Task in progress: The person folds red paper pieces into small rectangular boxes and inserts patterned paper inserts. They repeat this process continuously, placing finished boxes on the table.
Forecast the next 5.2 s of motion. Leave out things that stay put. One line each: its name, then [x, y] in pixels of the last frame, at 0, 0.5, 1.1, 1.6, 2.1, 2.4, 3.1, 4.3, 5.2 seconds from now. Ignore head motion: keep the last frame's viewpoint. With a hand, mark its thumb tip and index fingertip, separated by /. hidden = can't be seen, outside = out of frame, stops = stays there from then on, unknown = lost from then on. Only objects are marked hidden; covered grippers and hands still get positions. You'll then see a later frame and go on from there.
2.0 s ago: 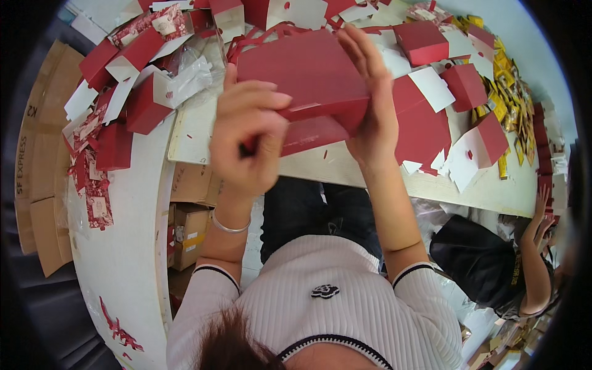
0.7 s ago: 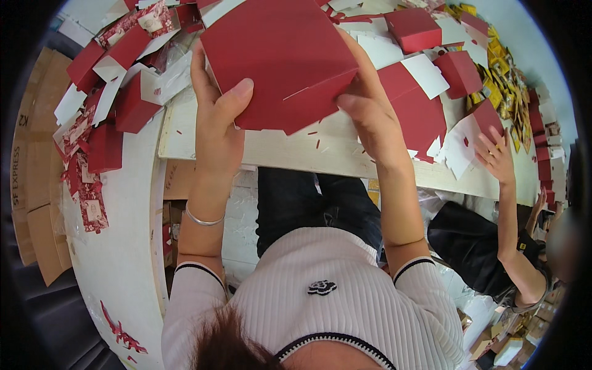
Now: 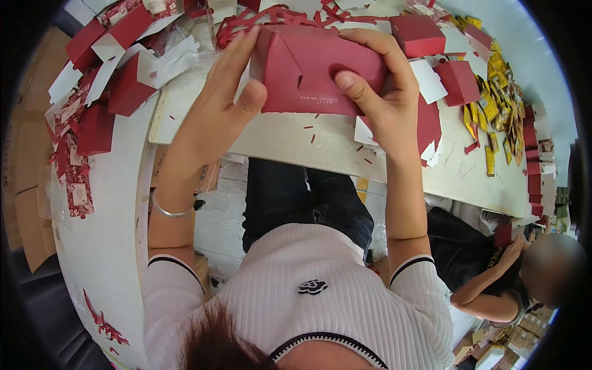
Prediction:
red gift box with floral lid: [319, 70] [296, 73] [321, 107] [270, 140] [284, 163] [288, 146] [300, 136] stops
red ribbon handle strip: hidden hidden hidden hidden hidden hidden hidden [338, 193] [334, 138]
left hand: [271, 89]/[254, 33] [279, 82]/[259, 27] [290, 177]/[283, 121] [151, 151]/[214, 114] [248, 173]/[262, 155] [286, 175]/[285, 151] [241, 164]/[270, 164] [342, 202]/[345, 176] [264, 168]/[268, 167]
right hand: [333, 82]/[345, 42] [307, 70]/[320, 35] [391, 77]/[360, 55] [308, 174]/[300, 157] [315, 173]/[299, 158] [301, 169]/[298, 149] [335, 51]/[337, 48] [341, 198]/[350, 184] [337, 148]/[336, 142]

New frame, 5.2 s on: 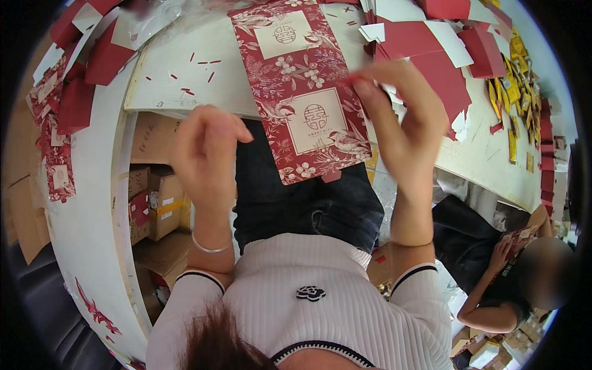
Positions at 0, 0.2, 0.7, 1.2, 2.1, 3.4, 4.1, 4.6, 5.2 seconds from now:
red gift box with floral lid: [426, 69] [426, 69] [426, 69] [426, 69] [426, 69] [426, 69] [422, 73] [404, 142] [339, 137]
red ribbon handle strip: [350, 81] [311, 70] [302, 71] [301, 68] [312, 67] hidden hidden hidden hidden
left hand: [246, 122]/[254, 122] [271, 112]/[282, 113] [263, 96]/[281, 78] [264, 79]/[283, 78] [287, 90]/[301, 89] [260, 49]/[290, 48] [389, 123]/[406, 57] [361, 143]/[367, 51] [241, 124]/[247, 74]
right hand: [354, 96]/[353, 85] [323, 71]/[316, 62] [318, 70]/[310, 65] [315, 62]/[306, 56] [310, 56]/[303, 51] [531, 61]/[508, 42] [420, 48]/[434, 42] [411, 102]/[427, 49] [362, 221]/[355, 225]

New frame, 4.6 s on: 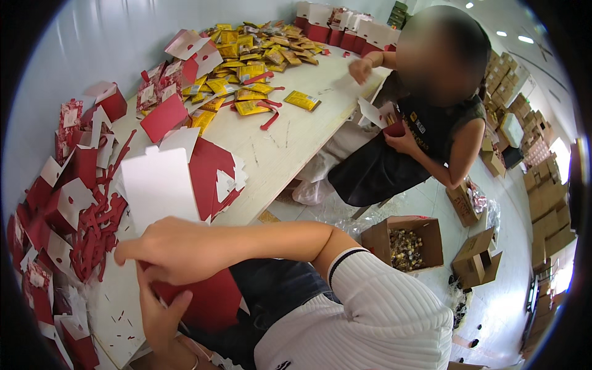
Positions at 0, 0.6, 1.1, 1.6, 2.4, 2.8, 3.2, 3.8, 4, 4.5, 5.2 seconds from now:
red gift box with floral lid: [190, 273] [172, 307] [151, 329] [157, 313] [156, 336] [157, 330] [157, 328] [159, 314] [171, 309] [141, 318] [132, 303]
left hand: [183, 295]/[143, 249] [149, 338]/[130, 317] [128, 326]/[113, 305] [145, 348]/[118, 325] [144, 352]/[124, 344] [162, 352]/[147, 348] [162, 348]/[153, 350] [161, 338]/[146, 345] [185, 340]/[165, 328] [161, 324]/[126, 307] [155, 325]/[148, 312]
right hand: [151, 278]/[126, 258] [215, 328]/[194, 341] [175, 363]/[123, 312] [175, 300]/[145, 260] [164, 328]/[140, 318] [174, 329]/[153, 326] [179, 326]/[146, 325] [159, 254]/[145, 243] [157, 250]/[146, 241] [157, 296]/[125, 255] [149, 270]/[125, 238]

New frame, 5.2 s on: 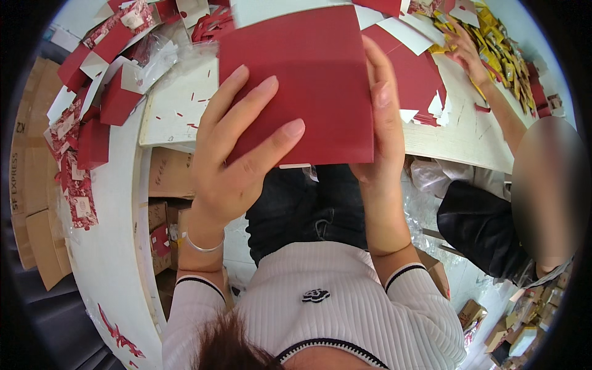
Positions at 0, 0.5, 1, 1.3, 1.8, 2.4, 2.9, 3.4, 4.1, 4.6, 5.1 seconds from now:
red gift box with floral lid: [296, 91] [288, 85] [287, 81] [300, 80] [288, 144] [252, 149] [271, 108] [294, 81] stops
red ribbon handle strip: hidden hidden hidden hidden hidden hidden hidden outside [308, 67] [317, 25] [316, 64]
left hand: [274, 138]/[302, 119] [261, 120]/[241, 83] [280, 109]/[246, 76] [295, 106]/[256, 62] [248, 127]/[237, 79] [192, 146]/[233, 130] [252, 102]/[272, 96] [222, 94]/[253, 114] [287, 43]/[296, 38] [291, 13]/[290, 4] [309, 74]/[307, 58]
right hand: [390, 90]/[357, 37] [301, 142]/[358, 44] [359, 54]/[330, 18] [369, 58]/[342, 23] [321, 121]/[307, 48] [281, 146]/[266, 131] [311, 34]/[296, 11] outside [340, 111]/[331, 101] [337, 19]/[331, 10] [323, 72]/[325, 59]

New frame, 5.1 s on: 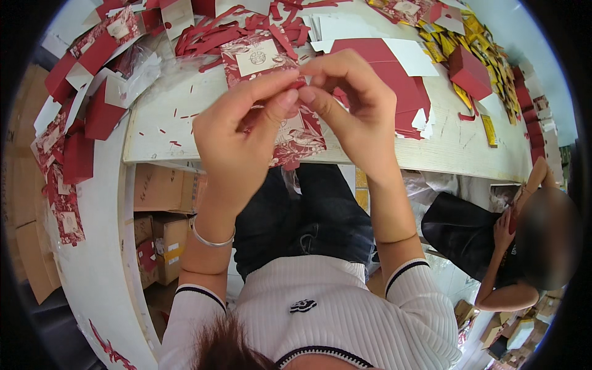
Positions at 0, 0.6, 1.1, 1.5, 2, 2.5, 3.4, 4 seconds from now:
red gift box with floral lid: [273, 100] [269, 101] [268, 109] [276, 111] [266, 115] [272, 115] [284, 60] [293, 55]
red ribbon handle strip: [298, 85] [281, 84] [274, 87] [279, 91] hidden hidden [281, 107] [276, 89]
left hand: [290, 97]/[288, 79] [254, 122]/[262, 117] [263, 132]/[262, 112] [228, 121]/[254, 106] [247, 112]/[258, 106] [262, 108]/[273, 105] [276, 98]/[276, 100] [177, 134]/[150, 110]
right hand: [305, 93]/[306, 81] [288, 85]/[284, 81] [277, 84]/[273, 81] [279, 95]/[276, 91] [281, 106]/[275, 99] [289, 128]/[276, 98] [305, 54]/[292, 60] [311, 61]/[295, 64]

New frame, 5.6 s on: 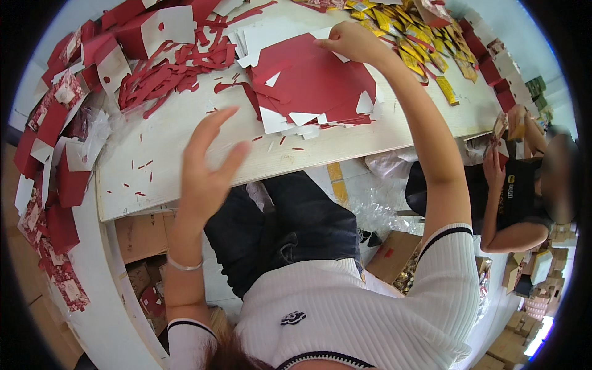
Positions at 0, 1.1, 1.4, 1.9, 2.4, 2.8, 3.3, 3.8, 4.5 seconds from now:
red gift box with floral lid: [310, 79] [274, 108] [210, 106] [215, 98] [216, 105] [230, 135] [208, 149] [209, 145] [207, 135]
left hand: [243, 144]/[235, 111] [279, 110]/[264, 64] [158, 98]/[178, 84] [141, 222]/[100, 75] [191, 123]/[135, 85] [198, 165]/[154, 110] [189, 166]/[172, 151] [192, 165]/[166, 141] [199, 185]/[191, 174]
right hand: [317, 44]/[339, 48] [243, 48]/[233, 35] [292, 92]/[230, 82] [233, 148]/[235, 32] [232, 109]/[244, 35] [245, 135]/[249, 74] [242, 126]/[225, 110] [232, 144]/[226, 110] [264, 105]/[236, 85]

